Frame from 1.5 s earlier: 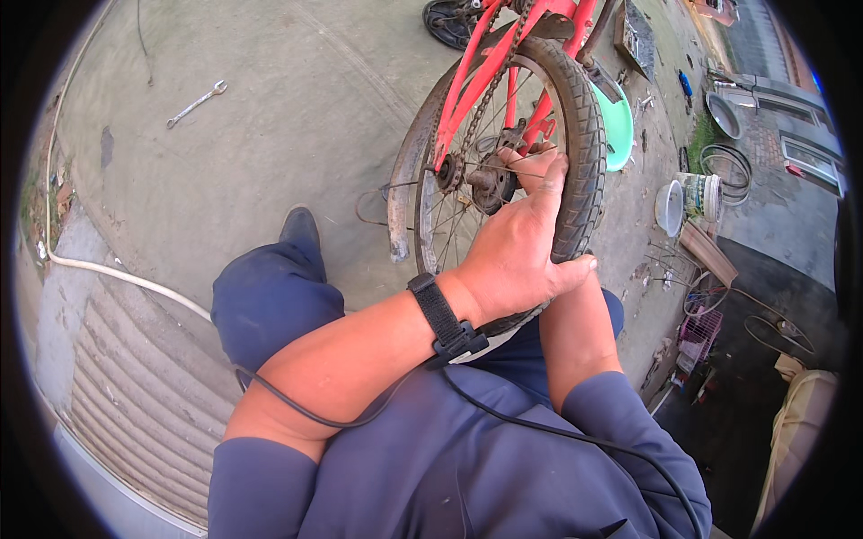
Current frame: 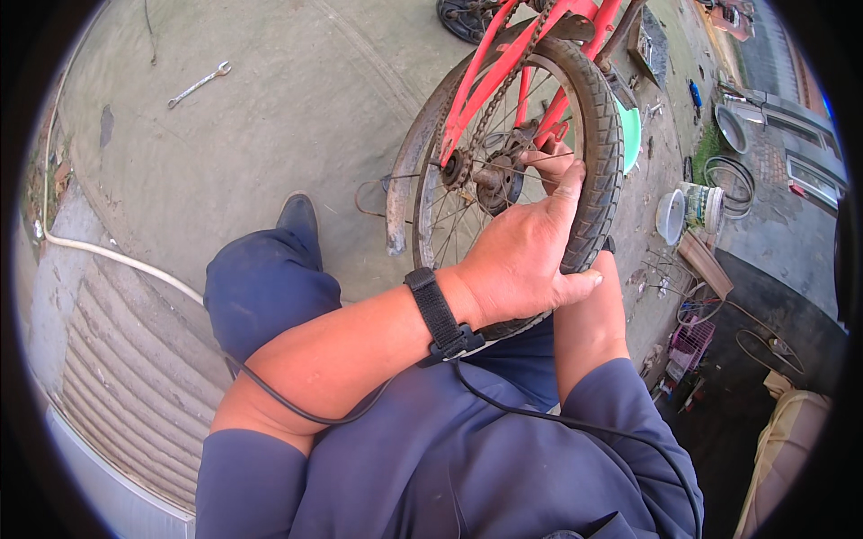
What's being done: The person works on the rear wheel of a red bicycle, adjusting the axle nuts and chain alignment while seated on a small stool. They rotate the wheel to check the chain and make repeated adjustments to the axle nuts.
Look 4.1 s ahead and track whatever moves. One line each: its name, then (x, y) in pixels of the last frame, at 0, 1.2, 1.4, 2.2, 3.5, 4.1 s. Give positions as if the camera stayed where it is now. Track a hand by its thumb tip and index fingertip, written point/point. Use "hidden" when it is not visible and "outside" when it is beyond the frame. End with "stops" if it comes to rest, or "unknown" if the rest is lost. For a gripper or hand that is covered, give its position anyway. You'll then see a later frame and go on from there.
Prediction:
left hand: (588, 278)/(572, 157) (590, 266)/(576, 145) (597, 264)/(582, 147) (595, 259)/(578, 140) (425, 130)/(407, 107) (430, 166)/(407, 140)
right hand: (518, 137)/(529, 131) (535, 135)/(538, 127) (538, 137)/(540, 127) (561, 155)/(559, 136) (558, 127)/(547, 121) (550, 135)/(553, 136)

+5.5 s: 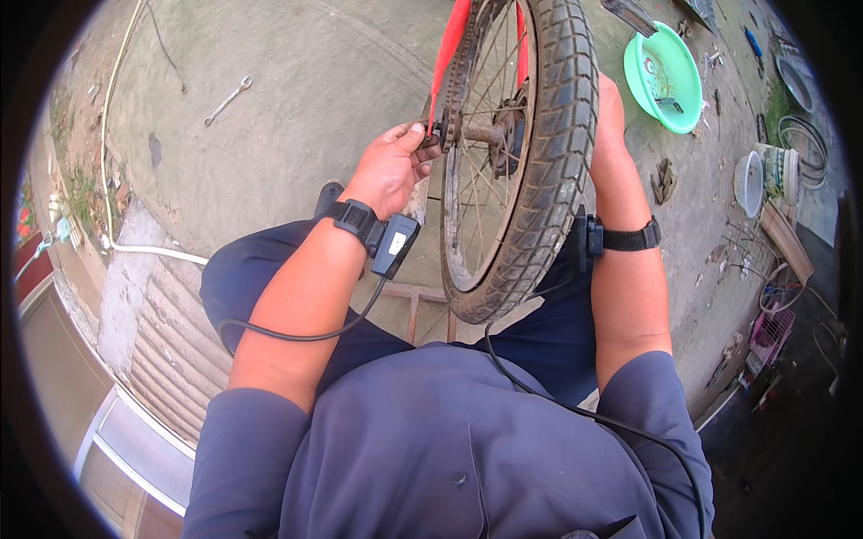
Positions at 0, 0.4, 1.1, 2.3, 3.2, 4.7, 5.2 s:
bicycle rear wheel: (516, 140) (517, 140) (518, 137) (467, 136) (475, 125) (483, 119) (473, 123)
left hand: (420, 124)/(431, 126) (421, 123)/(430, 123) (421, 115)/(423, 115) (398, 117)/(402, 114) (498, 143)/(490, 128) (523, 123)/(512, 109) (511, 115)/(504, 104)
right hand: (550, 71)/(562, 83) (549, 70)/(562, 83) (545, 72)/(557, 74) (537, 70)/(549, 76) (534, 74)/(542, 76) (555, 68)/(555, 80) (644, 89)/(630, 98)

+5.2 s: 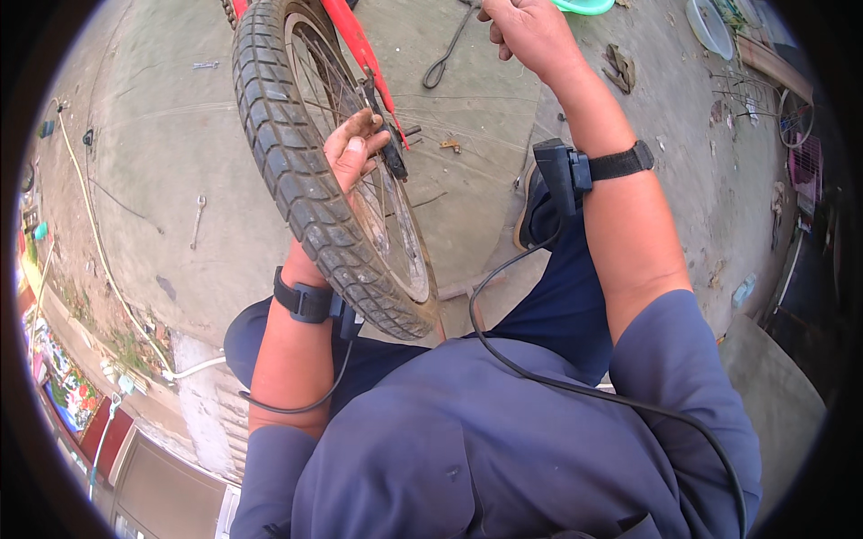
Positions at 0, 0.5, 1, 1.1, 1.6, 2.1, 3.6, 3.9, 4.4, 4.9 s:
bicycle rear wheel: (337, 159) (338, 164) (334, 169) (327, 170) (316, 155) (303, 150) (337, 160) stops
small rusty metal bracket with bolt: (450, 144) (450, 144) (450, 144) (450, 144) (450, 144) (447, 142) (456, 4) (436, 62) (411, 67) (406, 70)
left hand: (354, 134)/(365, 116) (348, 131)/(359, 113) (343, 137)/(359, 118) (343, 139)/(360, 119) (336, 153)/(355, 135) (346, 159)/(363, 135) (371, 149)/(375, 125) (376, 147)/(378, 117) (376, 142)/(377, 118) (364, 137)/(367, 111)
right hand: (490, 0)/(487, 18) (500, 20)/(502, 40) (479, 112)/(478, 113) (477, 132)/(475, 132) (471, 170)/(467, 153) (456, 158)/(464, 147) (485, 17)/(464, 26) (470, 73)/(457, 80) (443, 68)/(427, 74) (430, 73)/(421, 82)

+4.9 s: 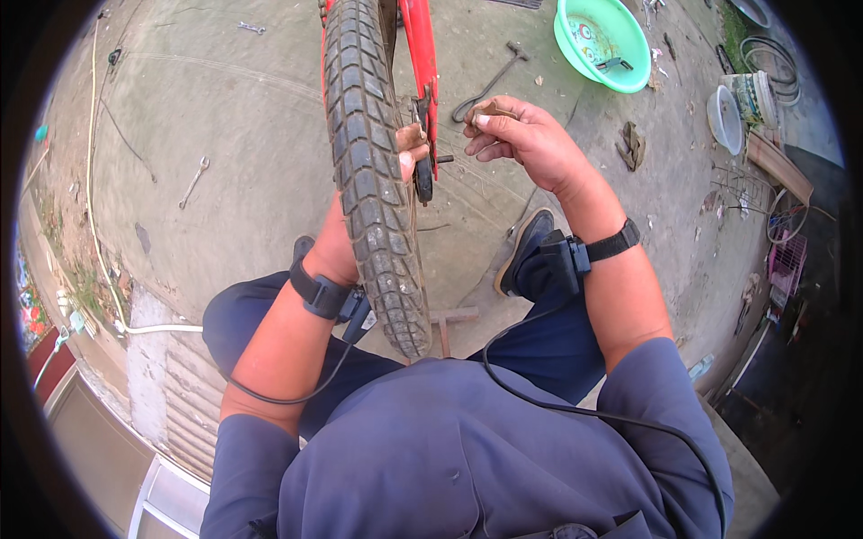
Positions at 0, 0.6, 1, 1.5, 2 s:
small rusty metal bracket with bolt: (480, 116) (470, 111) (487, 107) (500, 104) (484, 109)
right hand: (481, 117)/(468, 121) (481, 106)/(474, 111) (494, 105)/(472, 93) (502, 103)/(498, 101) (495, 103)/(469, 104)

